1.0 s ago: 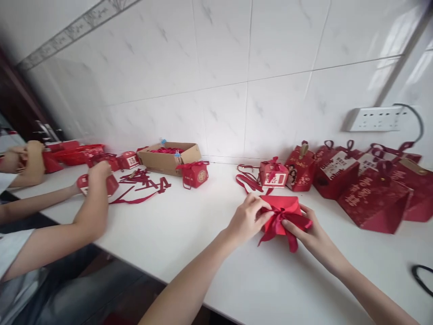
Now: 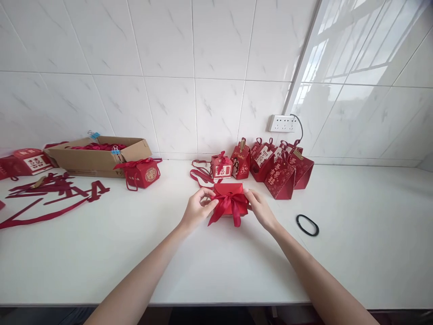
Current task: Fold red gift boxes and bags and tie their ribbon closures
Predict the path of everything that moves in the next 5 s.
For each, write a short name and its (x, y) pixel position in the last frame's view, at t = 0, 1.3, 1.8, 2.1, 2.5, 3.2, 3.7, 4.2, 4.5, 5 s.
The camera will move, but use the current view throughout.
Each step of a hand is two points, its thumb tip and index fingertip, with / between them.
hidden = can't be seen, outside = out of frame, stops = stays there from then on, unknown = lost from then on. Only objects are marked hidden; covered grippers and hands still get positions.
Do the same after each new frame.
left hand: (217, 199)/(213, 198) (221, 201)/(215, 200) (220, 211)/(214, 198) (219, 207)/(212, 197) (213, 202)/(208, 196) (212, 193)/(210, 196) (213, 194)/(209, 198) (211, 191)/(209, 197) (214, 193)/(210, 194) (222, 203)/(212, 181)
right hand: (244, 187)/(240, 199) (239, 195)/(247, 205) unknown

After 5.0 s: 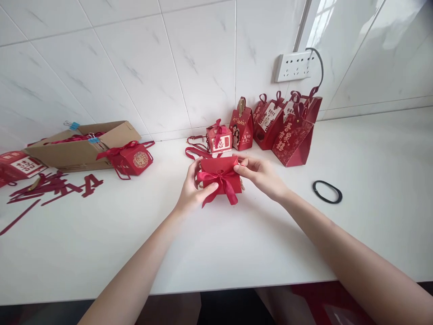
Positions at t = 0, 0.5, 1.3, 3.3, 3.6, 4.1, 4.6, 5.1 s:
left hand: (218, 182)/(204, 158) (207, 172)/(196, 168) (202, 171)/(203, 174) (204, 175)/(205, 185) (217, 177)/(199, 167) (218, 180)/(210, 165) (219, 181)/(207, 165) (209, 175)/(200, 164)
right hand: (233, 165)/(246, 176) (234, 164)/(245, 173) (237, 161)/(237, 172) (228, 179)/(230, 159) (224, 178)/(230, 154) (237, 165)/(240, 159) (237, 166)/(249, 180) (236, 164)/(240, 179)

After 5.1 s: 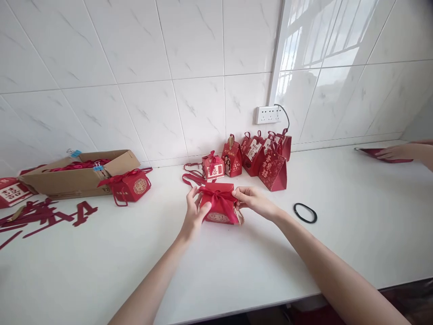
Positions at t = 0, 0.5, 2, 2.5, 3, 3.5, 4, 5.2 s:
red gift box with a satin ribbon bow: (219, 203) (214, 205) (225, 209) (223, 207) (222, 199) (223, 196) (220, 198) (220, 200)
left hand: (208, 199)/(199, 189) (197, 191)/(193, 207) (214, 202)/(207, 202) (217, 210)/(215, 190) (220, 213)/(212, 189) (207, 201)/(203, 189) (205, 194)/(203, 205) (207, 200)/(205, 198)
right hand: (231, 189)/(234, 202) (229, 206)/(238, 211) (233, 206)/(228, 180) (230, 219)/(226, 177) (227, 214)/(228, 176) (227, 211)/(229, 175) (225, 213)/(226, 177) (225, 216)/(225, 178)

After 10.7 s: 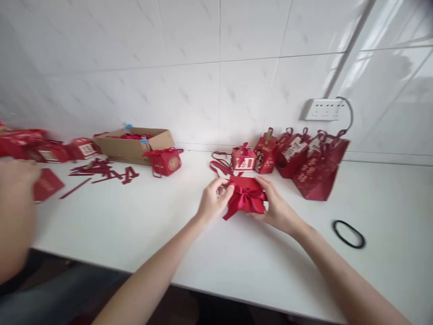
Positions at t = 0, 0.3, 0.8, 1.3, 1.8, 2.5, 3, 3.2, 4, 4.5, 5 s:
left hand: (234, 186)/(232, 189) (232, 186)/(232, 186) (232, 185)/(229, 187) (236, 186)/(232, 185) (236, 186)/(230, 186) (233, 186)/(228, 185) (234, 187)/(227, 195) (233, 186)/(227, 194) (232, 184)/(226, 193) (235, 187)/(227, 194) (241, 194)/(232, 182)
right hand: (248, 211)/(254, 177) (248, 212)/(253, 176) (247, 213)/(253, 176) (248, 213)/(253, 176) (248, 213)/(253, 175) (250, 211)/(258, 172) (273, 183)/(255, 182) (267, 180)/(252, 185) (268, 186)/(275, 200) (263, 188)/(268, 191) (258, 192)/(263, 184)

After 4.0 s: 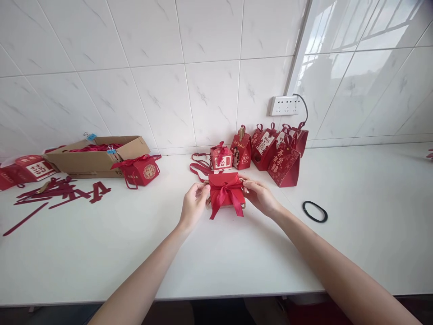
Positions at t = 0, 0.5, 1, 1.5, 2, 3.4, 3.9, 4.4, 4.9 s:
red gift box with a satin ribbon bow: (225, 191) (227, 192) (225, 191) (225, 189) (241, 207) (311, 313) outside outside outside
left hand: (210, 185)/(206, 195) (213, 188)/(206, 196) (219, 194)/(210, 183) (211, 187)/(208, 186) (223, 199)/(220, 201) (266, 302)/(245, 278) outside outside unknown
right hand: (243, 182)/(251, 194) (238, 185)/(244, 186) (234, 189)/(239, 180) (234, 208)/(235, 171) (252, 226)/(260, 189) outside/(400, 322) outside outside outside

